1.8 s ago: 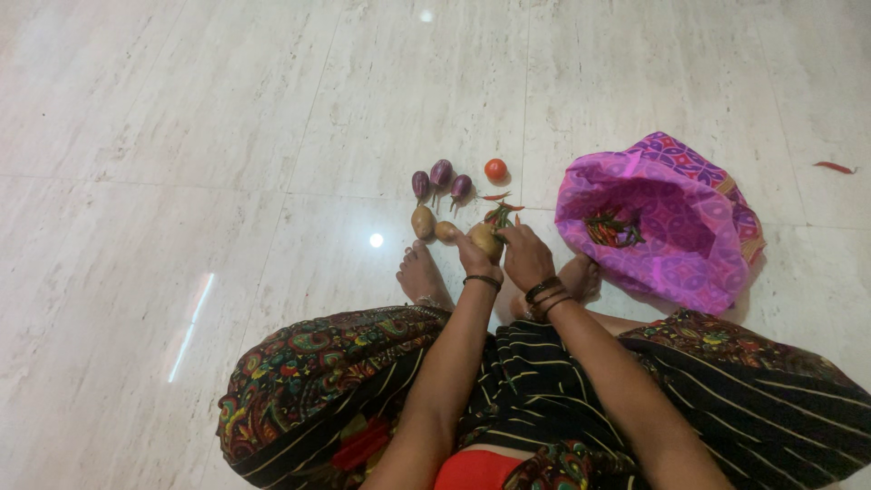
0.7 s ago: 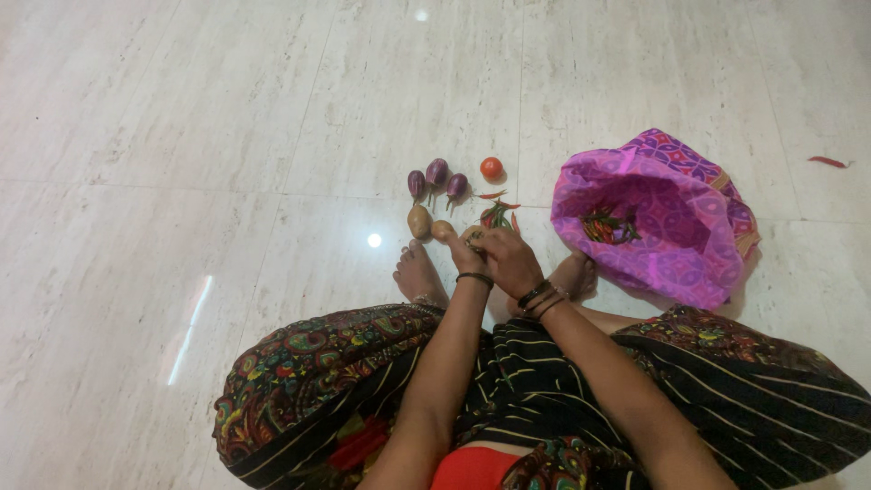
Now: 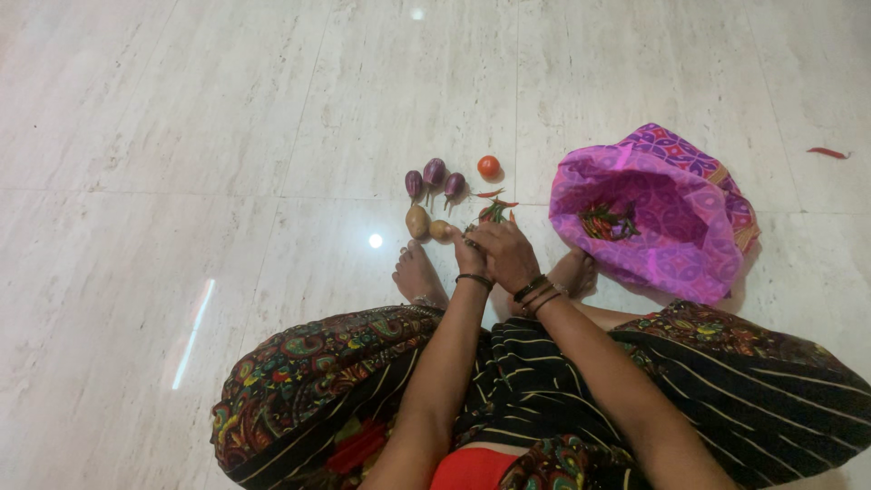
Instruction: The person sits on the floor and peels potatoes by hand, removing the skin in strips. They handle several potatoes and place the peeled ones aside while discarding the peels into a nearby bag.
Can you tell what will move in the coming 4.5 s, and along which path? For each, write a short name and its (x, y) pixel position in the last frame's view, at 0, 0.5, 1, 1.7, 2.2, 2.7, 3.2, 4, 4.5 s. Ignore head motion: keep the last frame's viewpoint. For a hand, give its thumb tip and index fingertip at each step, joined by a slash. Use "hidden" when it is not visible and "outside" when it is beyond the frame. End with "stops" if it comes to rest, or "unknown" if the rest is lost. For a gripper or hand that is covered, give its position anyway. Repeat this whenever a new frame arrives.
large oval potato: (474, 237) (479, 241) (476, 236) (475, 228) (495, 227) (509, 228) (512, 243) (500, 244) (496, 242)
small dark checked cloth: (471, 241) (474, 238) (471, 233) (478, 204) (491, 202) (502, 214) (497, 226) (489, 234) (485, 233)
left hand: (445, 228)/(487, 216) (445, 228)/(481, 219) (446, 223)/(487, 211) (435, 218)/(471, 209) (465, 214)/(488, 213) (490, 218)/(499, 214) (488, 229)/(504, 224) (470, 222)/(507, 220) (464, 225)/(504, 217)
right hand: (485, 247)/(471, 235) (493, 246)/(479, 233) (490, 243)/(476, 231) (488, 207)/(480, 203) (501, 207)/(489, 201) (517, 221)/(503, 211) (516, 225)/(497, 215) (515, 248)/(495, 231) (511, 248)/(491, 230)

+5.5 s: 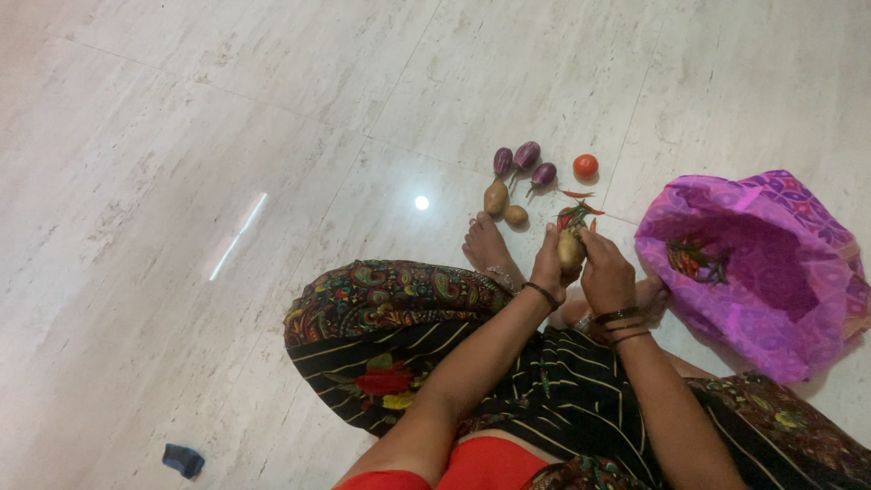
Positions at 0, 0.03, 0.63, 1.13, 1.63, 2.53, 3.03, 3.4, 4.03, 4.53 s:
small dark checked cloth: hidden hidden (564, 252) (566, 252) (564, 258) (593, 244) (581, 236) (565, 243) stops
left hand: (548, 225)/(576, 233) (547, 226)/(575, 232) (541, 231)/(566, 239) (543, 236)/(567, 243) (540, 234)/(569, 246) (543, 223)/(576, 232) (543, 224)/(572, 232) (532, 226)/(556, 231) (536, 225)/(563, 231) (536, 226)/(571, 235)
right hand: (590, 255)/(580, 231) (589, 257)/(579, 232) (577, 265)/(569, 250) (580, 266)/(569, 248) (579, 271)/(569, 254) (600, 253)/(592, 232) (592, 251)/(584, 234) (578, 259)/(570, 239) stops

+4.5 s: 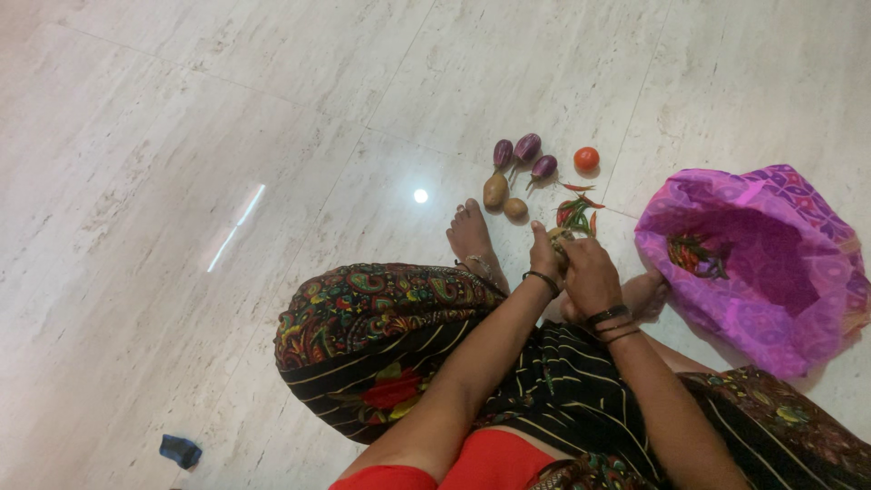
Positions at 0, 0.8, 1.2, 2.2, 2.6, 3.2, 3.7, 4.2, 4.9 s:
left hand: (532, 223)/(567, 232) (547, 221)/(574, 234) (536, 219)/(571, 227) (528, 216)/(563, 228) (538, 214)/(578, 226) (530, 214)/(561, 222) (535, 214)/(570, 222) (539, 213)/(576, 224) (518, 212)/(557, 218)
right hand: (573, 258)/(563, 241) (586, 251)/(575, 228) (575, 258)/(563, 234) (576, 265)/(555, 244) (585, 257)/(568, 233) (579, 258)/(564, 238) (586, 253)/(570, 232) (591, 248)/(576, 228) (575, 259)/(556, 235)

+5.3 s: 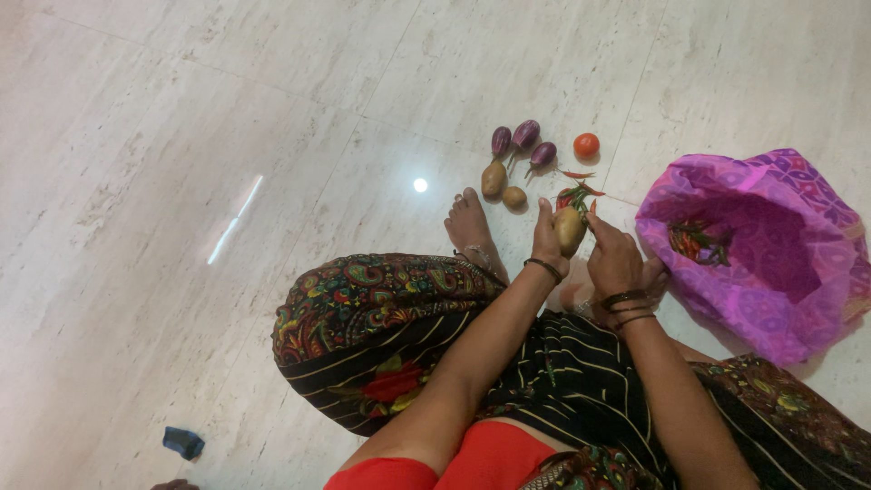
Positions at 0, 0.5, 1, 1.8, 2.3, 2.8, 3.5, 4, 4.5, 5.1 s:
large oval potato: (569, 229) (578, 236) (568, 229) (574, 228) (580, 227) (579, 223) (588, 230) (582, 230) (560, 222) hidden
small dark checked cloth: (585, 215) (587, 221) (580, 224) (586, 221) (602, 216) (604, 218) (617, 222) (607, 222) (578, 238) (596, 232)
left hand: (539, 199)/(578, 203) (559, 204)/(581, 209) (550, 208)/(567, 211) (555, 195)/(589, 210) (556, 195)/(589, 206) (560, 201)/(586, 207) (573, 203)/(593, 210) (570, 211)/(586, 217) (545, 205)/(559, 208) (504, 167)/(494, 162)
right hand: (599, 241)/(587, 216) (600, 239)/(587, 214) (601, 239)/(584, 216) (595, 234)/(587, 210) (606, 231)/(603, 210) (610, 229)/(606, 216) (618, 232)/(620, 213) (614, 232)/(608, 209) (581, 245)/(580, 224) (606, 235)/(601, 216)

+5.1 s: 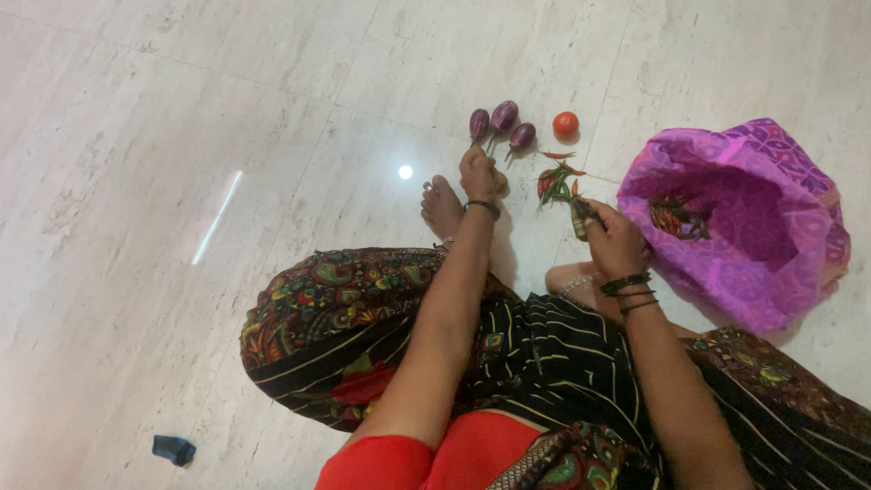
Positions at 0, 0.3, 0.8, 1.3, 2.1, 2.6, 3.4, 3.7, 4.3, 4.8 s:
small dark checked cloth: (581, 216) (604, 204) (645, 191) (838, 198) hidden hidden hidden hidden (602, 193) (602, 225)
red chili pepper: hidden hidden hidden hidden hidden hidden hidden (718, 194) (585, 176) (599, 205)
left hand: (487, 154)/(478, 150) (470, 156)/(452, 133) (476, 177)/(477, 133) (512, 171)/(515, 160) (476, 193)/(474, 178) (467, 213)/(446, 170) (529, 236)/(533, 218) (534, 240)/(530, 214) (582, 185)/(589, 166) (597, 218)/(603, 200)
right hand: (591, 219)/(585, 200) (611, 209)/(608, 189) (651, 198)/(649, 173) (838, 195)/(848, 175) (698, 216)/(696, 206) (687, 223)/(697, 211) (692, 214)/(696, 209) (706, 192)/(707, 187) (597, 169)/(589, 167) (613, 227)/(604, 210)

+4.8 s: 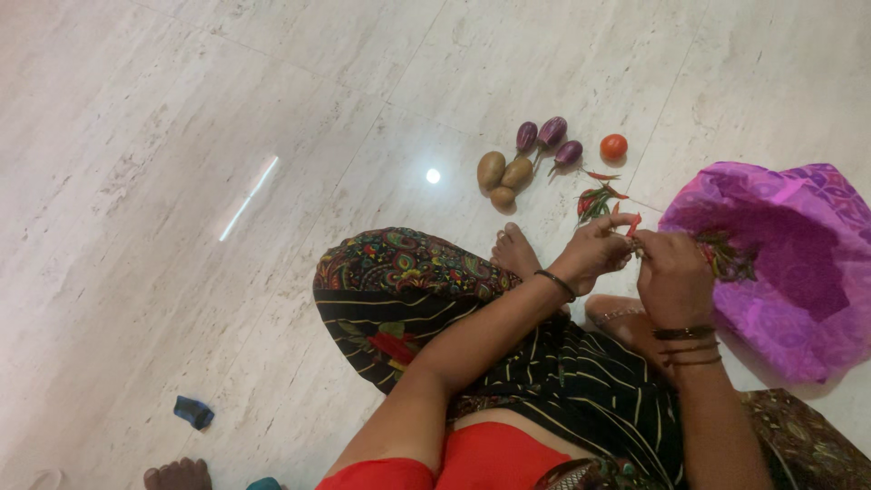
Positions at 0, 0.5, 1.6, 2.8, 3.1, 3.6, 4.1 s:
small dark checked cloth: (636, 245) hidden (637, 239) (620, 248) (614, 250) stops
red chili pepper: (633, 226) (619, 216) (628, 235) (625, 229) (624, 228) (622, 239) hidden
left hand: (628, 239)/(635, 223) (616, 240)/(628, 217) (623, 244)/(634, 228) (621, 258)/(630, 238) (615, 253)/(622, 227) (620, 258)/(629, 249) (614, 265)/(624, 254)
right hand: (646, 248)/(639, 230) (627, 243)/(616, 227) (644, 242)/(628, 223) (634, 249)/(619, 233) (625, 250)/(612, 238) (626, 258)/(614, 247) (618, 260)/(609, 249)

